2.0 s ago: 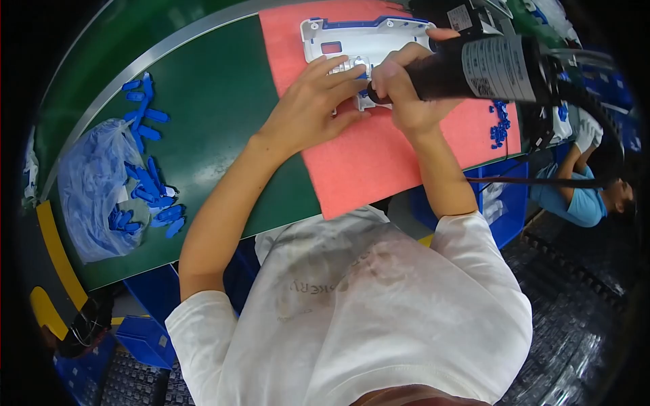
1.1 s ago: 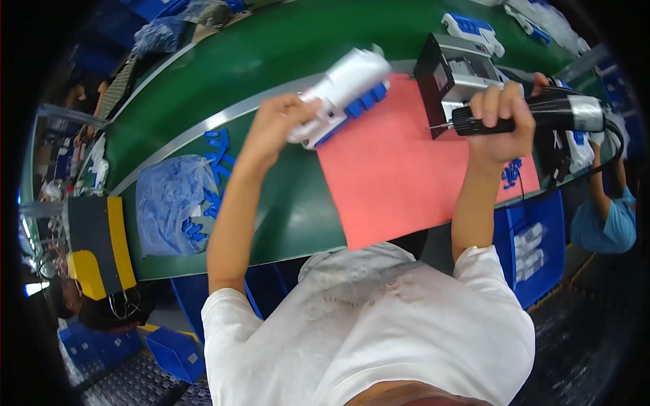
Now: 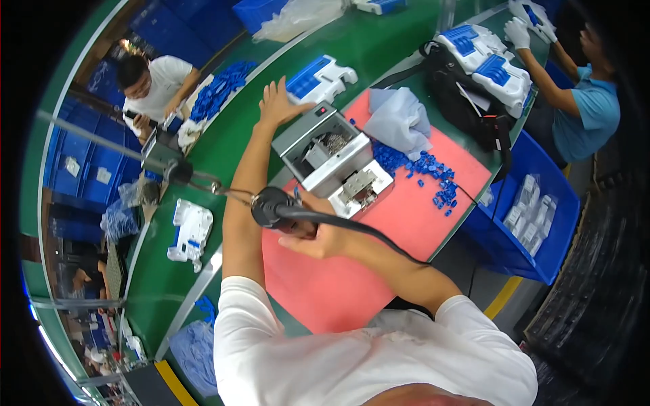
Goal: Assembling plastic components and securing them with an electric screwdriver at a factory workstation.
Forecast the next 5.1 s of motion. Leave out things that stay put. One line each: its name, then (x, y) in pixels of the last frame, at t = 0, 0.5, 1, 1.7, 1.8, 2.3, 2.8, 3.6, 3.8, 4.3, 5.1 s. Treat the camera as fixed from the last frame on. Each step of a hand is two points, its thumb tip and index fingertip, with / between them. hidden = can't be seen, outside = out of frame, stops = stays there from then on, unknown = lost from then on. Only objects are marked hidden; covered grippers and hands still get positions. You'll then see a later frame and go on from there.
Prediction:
black electric screwdriver: (284, 215) (268, 224) (308, 226) (308, 226) (308, 226) (308, 226) (308, 226) (308, 226) (308, 226) (308, 226) (369, 193)
white and blue plastic shell: (320, 81) (312, 86) (210, 229) (289, 291) (296, 289) (310, 266) (310, 266) (310, 266) (310, 266) (314, 266) (306, 253)
long blue plastic piece: hidden hidden hidden hidden hidden hidden hidden (310, 283) (314, 278) (311, 277) (306, 269)
small blue plastic clip: hidden hidden hidden hidden (425, 188) (368, 231) (309, 272) hidden hidden hidden hidden
left hand: (312, 107)/(280, 77) (308, 107)/(273, 86) (183, 259)/(204, 212) (269, 305)/(287, 292) (290, 305)/(308, 296) (329, 328)/(343, 330) (217, 309)/(213, 308) (288, 285)/(280, 275) (322, 306)/(314, 290) (321, 301)/(313, 286) (318, 289)/(309, 276)
right hand: (284, 245)/(280, 200) (275, 251)/(271, 207) (396, 178)/(399, 167) (424, 168)/(423, 162) (424, 188)/(420, 184) (310, 268)/(307, 265) (311, 269)/(306, 261) (306, 268)/(301, 262) (311, 268)/(305, 260) (303, 222)/(307, 191) (351, 173)/(356, 150)

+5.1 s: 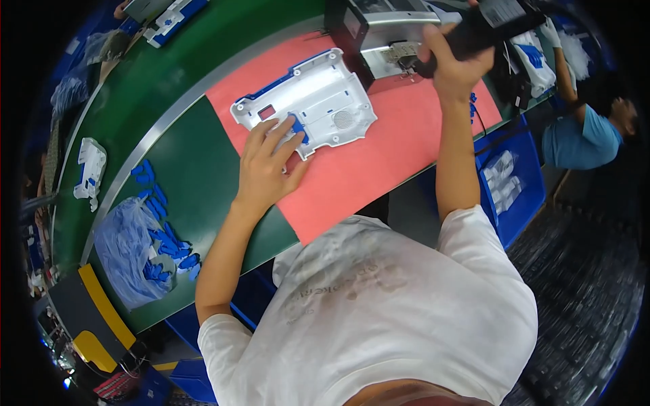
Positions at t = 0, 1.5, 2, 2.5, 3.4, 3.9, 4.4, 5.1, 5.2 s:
black electric screwdriver: (479, 30) (312, 41) (489, 33) (399, 38) (351, 63) (475, 55) (467, 32) (331, 54) (323, 57)
left hand: (303, 159)/(301, 136) (313, 156)/(308, 135) (308, 158)/(304, 134) (311, 155)/(305, 133) (310, 157)/(305, 135) (308, 157)/(299, 133) (306, 156)/(297, 132) (311, 155)/(299, 121) (311, 156)/(298, 121)
right hand: (426, 27)/(444, 12) (271, 76)/(281, 35) (440, 16)/(484, 1) (333, 53)/outside (297, 90)/(311, 50) (420, 32)/(424, 39) (415, 23)/(421, 29) (278, 87)/(294, 60) (273, 88)/(286, 94)

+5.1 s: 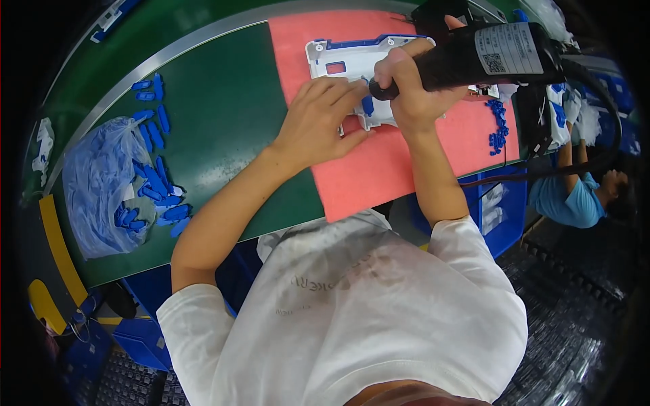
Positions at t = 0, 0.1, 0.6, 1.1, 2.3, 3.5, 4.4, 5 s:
black electric screwdriver: (469, 59) (461, 57) (456, 75) (575, 127) (484, 67) (475, 85) (468, 109) (489, 98)
white and blue plastic shell: (368, 75) (369, 74) (366, 72) (381, 79) (367, 76) (369, 76) (373, 77) (374, 77)
right hand: (390, 52)/(422, 37) (384, 50)/(396, 64) (369, 70)/(416, 37) (547, 86)/(542, 94) (408, 65)/(457, 26) (398, 81)/(449, 38) (384, 96)/(427, 63) (423, 83)/(478, 36)

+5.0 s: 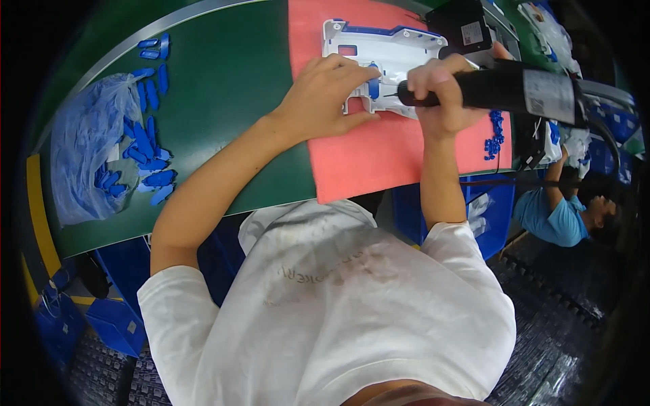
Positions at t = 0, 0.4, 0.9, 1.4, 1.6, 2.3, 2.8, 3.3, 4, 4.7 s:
black electric screwdriver: (498, 92) (483, 59) (472, 50) (463, 41) (459, 40) (465, 53) (474, 59) (539, 122) (553, 110) (521, 48)
white and blue plastic shell: (384, 63) (378, 55) (368, 55) (361, 56) (358, 59) (355, 93) (354, 98) (386, 74) outside hidden
left hand: (369, 114)/(376, 73) (369, 113)/(376, 70) (368, 114)/(372, 75) (367, 114)/(370, 74) (370, 116)/(368, 75) (371, 112)/(366, 84) (371, 109)/(365, 85) (360, 111)/(367, 82) outside outside
right hand: (437, 69)/(493, 37) (421, 45)/(481, 18) (406, 42)/(461, 10) (378, 52)/outside (389, 45)/(408, 13) (399, 36)/(463, 0) (399, 42)/(464, 4) (503, 85)/(551, 82) (458, 120)/(472, 107) (479, 113)/(479, 114)

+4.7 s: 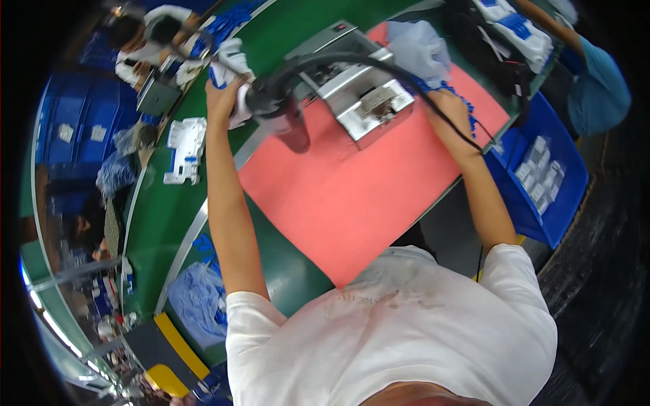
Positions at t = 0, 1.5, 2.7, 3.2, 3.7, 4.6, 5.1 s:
black electric screwdriver: (279, 114) (279, 114) (279, 114) (360, 95) (386, 50) (263, 151) (260, 155)
white and blue plastic shell: (234, 81) (295, 220) (306, 206) (307, 199) (308, 172) stops
long blue plastic piece: hidden (238, 254) (300, 225) (303, 223) (309, 198) (309, 193) (309, 192)
left hand: (237, 84)/(210, 84) (240, 260)/(238, 256) (312, 251)/(303, 233) (313, 246)/(307, 229) (322, 218)/(310, 204) (325, 216)/(315, 201) (325, 216)/(315, 201)
right hand: (418, 100)/(422, 97) (292, 218)/(288, 211) (301, 208)/(288, 199) (330, 110)/(344, 85) (352, 69)/(364, 61) (258, 172)/(248, 123) (259, 173)/(246, 140)

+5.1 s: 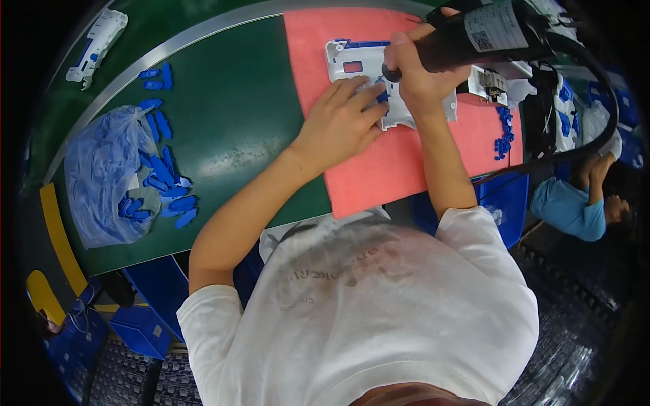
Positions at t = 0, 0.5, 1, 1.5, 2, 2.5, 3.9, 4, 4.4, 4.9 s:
black electric screwdriver: (467, 39) (577, 137) (565, 126) (495, 76) (482, 86) (506, 87) (470, 55) (464, 56) (468, 88) (577, 149)
left hand: (373, 126)/(383, 106) (369, 129)/(379, 106) (369, 129)/(376, 105) (371, 128)/(379, 106) (371, 129)/(379, 107) (370, 126)/(379, 101) (370, 130)/(379, 91) (368, 130)/(376, 91) (371, 131)/(377, 95) (368, 129)/(374, 97)
right hand: (396, 35)/(441, 9) (560, 99)/(587, 109) (527, 86)/(562, 83) (425, 60)/(477, 31) (406, 69)/(456, 47) (448, 66)/(467, 64) (399, 54)/(449, 19) (394, 57)/(441, 22) (381, 75)/(423, 46) (553, 102)/(557, 106)

